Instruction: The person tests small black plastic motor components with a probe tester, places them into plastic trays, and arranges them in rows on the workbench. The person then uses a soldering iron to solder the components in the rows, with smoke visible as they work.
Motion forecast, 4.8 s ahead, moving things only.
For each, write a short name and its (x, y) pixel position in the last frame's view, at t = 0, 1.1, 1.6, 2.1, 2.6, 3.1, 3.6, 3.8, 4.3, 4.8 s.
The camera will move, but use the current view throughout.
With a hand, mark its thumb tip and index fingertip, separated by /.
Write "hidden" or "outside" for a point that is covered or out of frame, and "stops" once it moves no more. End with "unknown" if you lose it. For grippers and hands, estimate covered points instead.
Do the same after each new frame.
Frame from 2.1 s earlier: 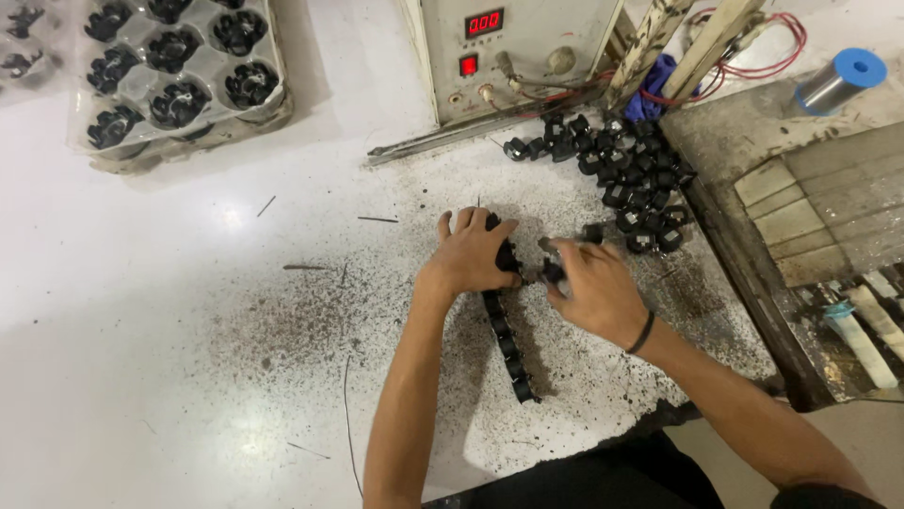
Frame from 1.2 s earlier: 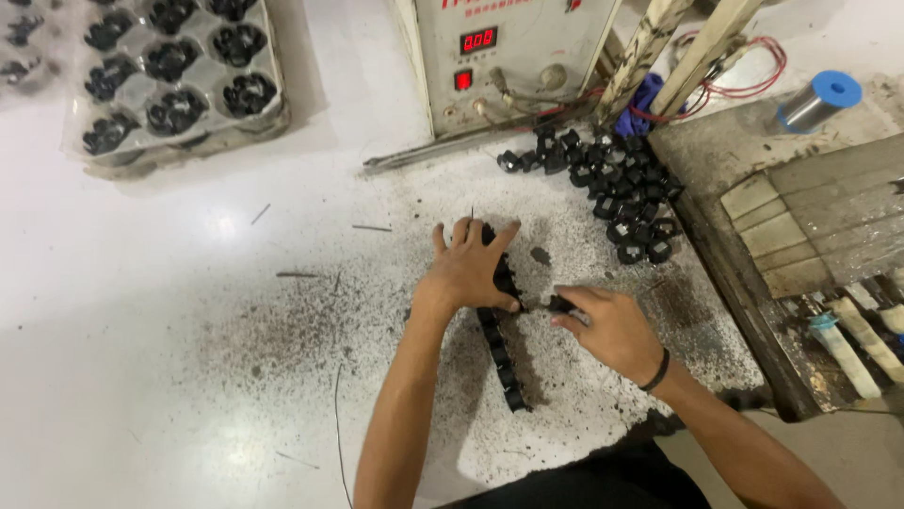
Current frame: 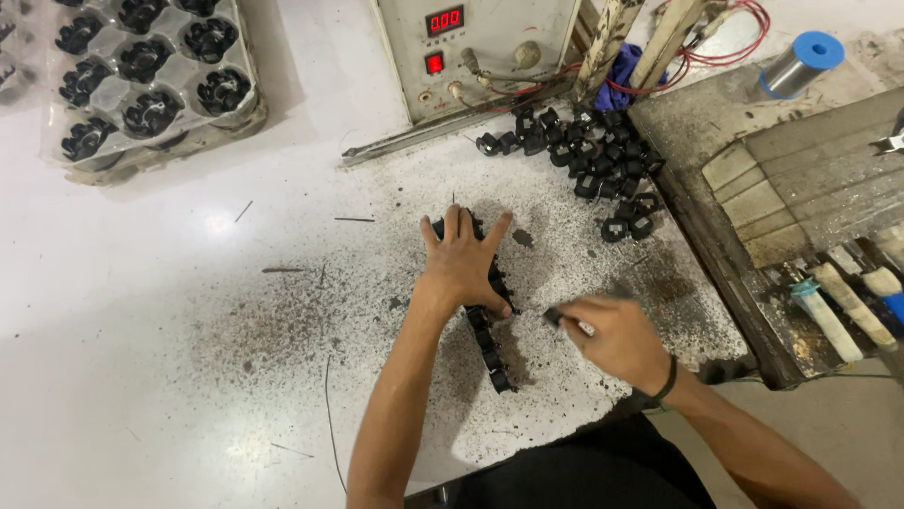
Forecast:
black plastic motor component: (555, 315) hidden hidden hidden hidden hidden (517, 332) stops
black plastic motor component: hidden hidden hidden (562, 282) (529, 364) stops
black plastic motor component: hidden hidden hidden hidden hidden (595, 235) (491, 210) (494, 210) (496, 207) hidden
black plastic motor component: (487, 144) (487, 144) (487, 144) (487, 144) (487, 144) (487, 144) (487, 144) (485, 148) (538, 234) (499, 223)
left hand: (504, 321)/(505, 211) (508, 331)/(509, 325) (519, 355)/(514, 344) (517, 349)/(517, 343) (516, 354)/(516, 348) (529, 372)/(524, 361) (464, 226)/(471, 210) (467, 224)/(474, 208) (489, 211)/(492, 196) (493, 213)/(501, 197)
right hand: (564, 321)/(560, 309) (528, 359)/(534, 356) (572, 213)/(587, 204) (561, 293)/(572, 282) (533, 363)/(543, 360) (588, 244)/(588, 228) (496, 212)/(500, 209) (506, 172)/(490, 159) (569, 242)/(547, 229) (525, 172)/(521, 168)

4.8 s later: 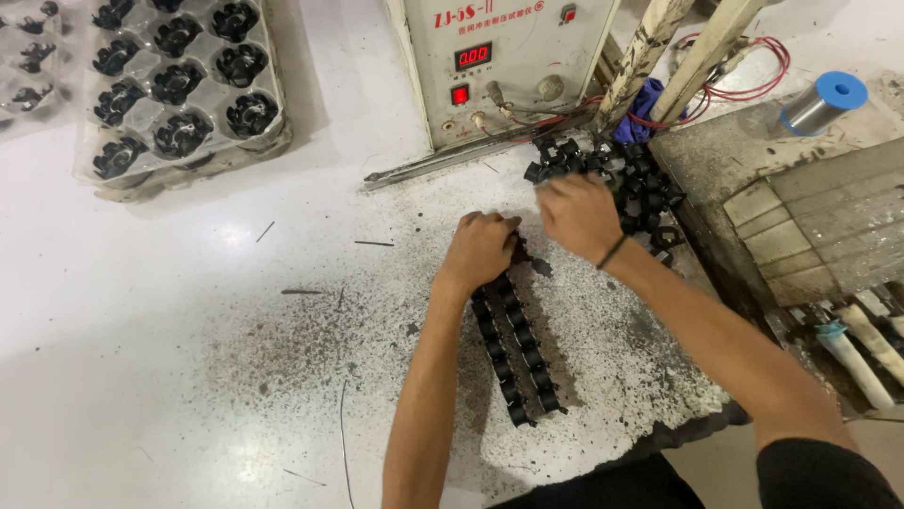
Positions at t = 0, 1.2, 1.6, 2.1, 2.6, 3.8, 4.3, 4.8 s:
black plastic motor component: hidden hidden hidden hidden hidden (568, 258) (537, 274) hidden
left hand: (511, 239)/(518, 223) (518, 262)/(527, 235) (526, 287)/(531, 227) (525, 286)/(526, 229) (525, 286)/(522, 227) (527, 282)/(530, 235) (522, 280)/(527, 238) (530, 305)/(526, 233)
right hand: (544, 200)/(539, 195) (557, 268)/(554, 249) (555, 269)/(553, 261) (550, 255)/(548, 254) (552, 252)/(546, 246) (578, 266)/(568, 248) (544, 281)/(555, 281) (580, 291)/(568, 276)

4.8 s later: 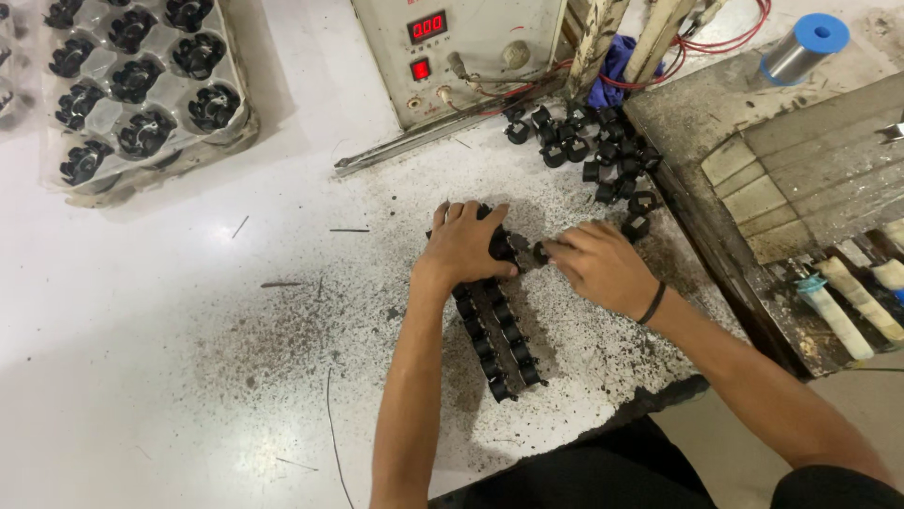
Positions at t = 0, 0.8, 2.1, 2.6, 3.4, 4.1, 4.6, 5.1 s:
black plastic motor component: (541, 252) hidden hidden hidden (518, 285) stops
black plastic motor component: hidden hidden (563, 323) (530, 324) hidden hidden hidden hidden
black plastic motor component: hidden hidden hidden hidden (618, 288) (631, 315) (546, 341) hidden
black plastic motor component: hidden hidden hidden hidden hidden (630, 287) (630, 287) (609, 306)
left hand: (513, 280)/(505, 207) (514, 278)/(509, 205) (527, 324)/(526, 213) (524, 321)/(521, 214) (531, 327)/(520, 306) (535, 332)/(535, 322) (532, 330)/(533, 322) (544, 351)/(544, 343)
right hand: (562, 262)/(549, 247) (539, 170)/(556, 150) (568, 325)/(569, 324) (577, 211)/(602, 185) (599, 291)/(607, 259) (618, 331)/(627, 293) (550, 357)/(558, 352) (617, 324)/(606, 316)

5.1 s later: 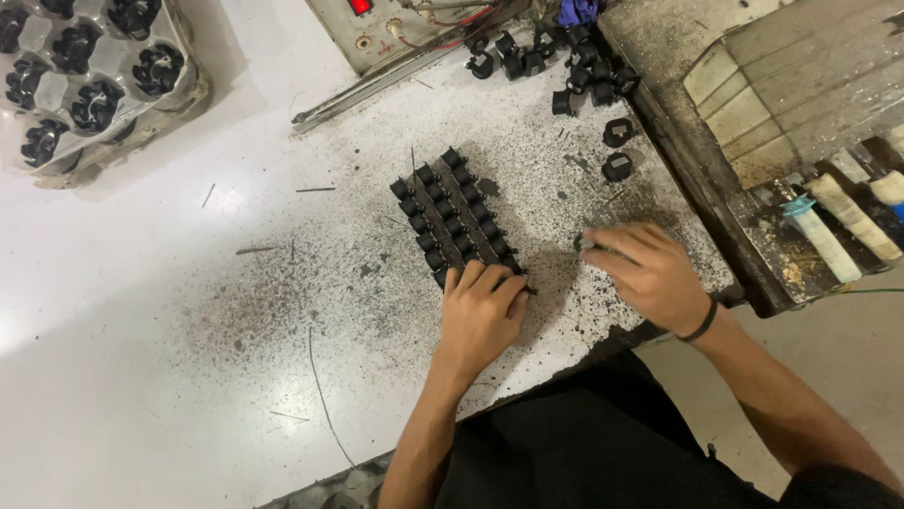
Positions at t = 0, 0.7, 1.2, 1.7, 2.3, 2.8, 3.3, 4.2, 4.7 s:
black plastic motor component: (585, 243) (526, 305) stops
black plastic motor component: (617, 167) (615, 169) (491, 137) (480, 136) (485, 145) hidden hidden hidden hidden
black plastic motor component: hidden hidden hidden hidden hidden (535, 181) (500, 169) hidden hidden
left hand: (521, 294)/(520, 286) (517, 292)/(516, 284) (451, 154)/(450, 142) (459, 156)/(460, 137) (484, 151)/(494, 132) (501, 168)/(506, 141) (508, 182)/(509, 139) (519, 208)/(513, 132) (518, 208)/(511, 144)
right hand: (596, 261)/(584, 254) (598, 182)/(619, 161) (516, 160)/(491, 134) (486, 91)/(486, 79) (502, 130)/(523, 126) (535, 194)/(544, 180) (544, 78)/(528, 55) (553, 154)/(546, 130) (525, 228)/(536, 217)

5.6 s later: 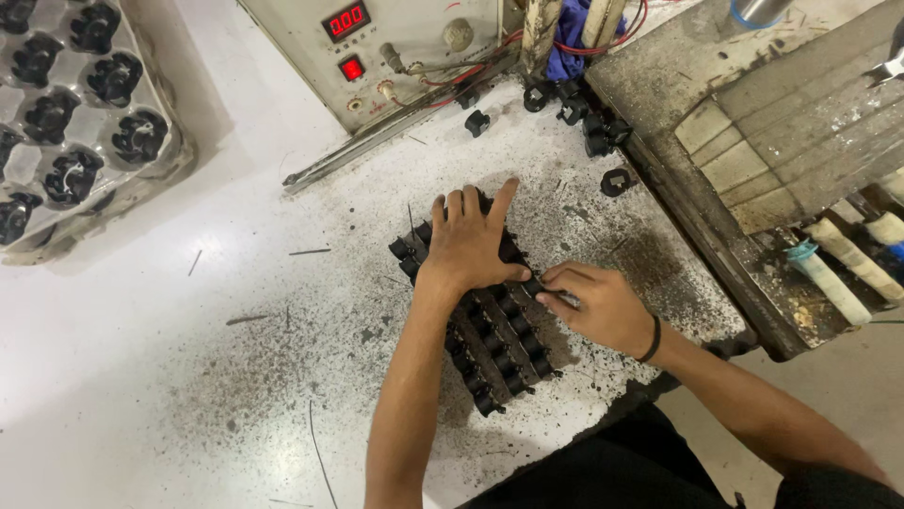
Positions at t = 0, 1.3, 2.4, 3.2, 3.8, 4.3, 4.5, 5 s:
black plastic motor component: (616, 181) (598, 231) (561, 331) (561, 331) (561, 331) hidden hidden hidden
black plastic motor component: hidden hidden (601, 233) (577, 346) stops
black plastic motor component: hidden hidden hidden (593, 132) (506, 182) (499, 183) (501, 182) hidden
black plastic motor component: (477, 123) (477, 123) (477, 123) (477, 123) (477, 123) (521, 145) (541, 191) (514, 198)
left hand: (525, 281)/(510, 177) (534, 300)/(513, 188) (535, 300)/(514, 191) (536, 302)/(512, 196) (479, 201)/(475, 194) (480, 202)/(473, 189) (494, 186)/(490, 170) (506, 192)/(508, 173)
right hand: (539, 304)/(548, 295) (599, 244)/(612, 241) (618, 253)/(598, 227) (578, 323)/(585, 325) (520, 192)/(521, 178) (531, 148)/(515, 140) (561, 200)/(547, 183) (537, 132)/(540, 116)

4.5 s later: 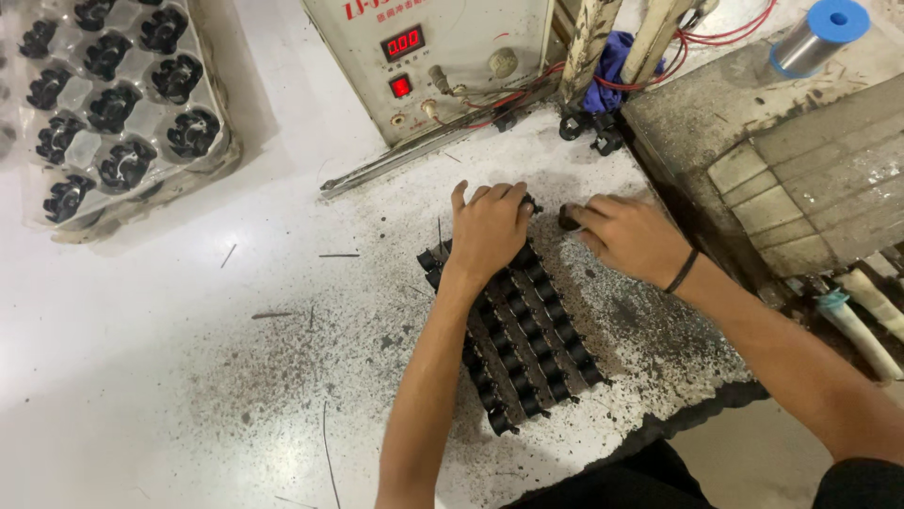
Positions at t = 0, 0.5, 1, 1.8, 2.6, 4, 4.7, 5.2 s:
black plastic motor component: (569, 218) (543, 222) hidden hidden hidden hidden hidden hidden
black plastic motor component: (572, 127) (573, 125) (558, 249) hidden hidden hidden hidden hidden
black plastic motor component: hidden hidden hidden hidden hidden hidden (565, 171) (580, 306)
left hand: (523, 208)/(521, 193) (534, 215)/(538, 197) (544, 225)/(547, 203) (548, 236)/(549, 196) (553, 249)/(553, 208) (566, 273)/(547, 201) (574, 290)/(546, 198) (567, 299)/(544, 206)
right hand: (588, 228)/(576, 210) (570, 161)/(574, 146) (570, 257)/(573, 252) (603, 230)/(590, 205) (612, 252)/(598, 235) (580, 282)/(593, 280) (562, 184)/(561, 167) (589, 322)/(597, 309)

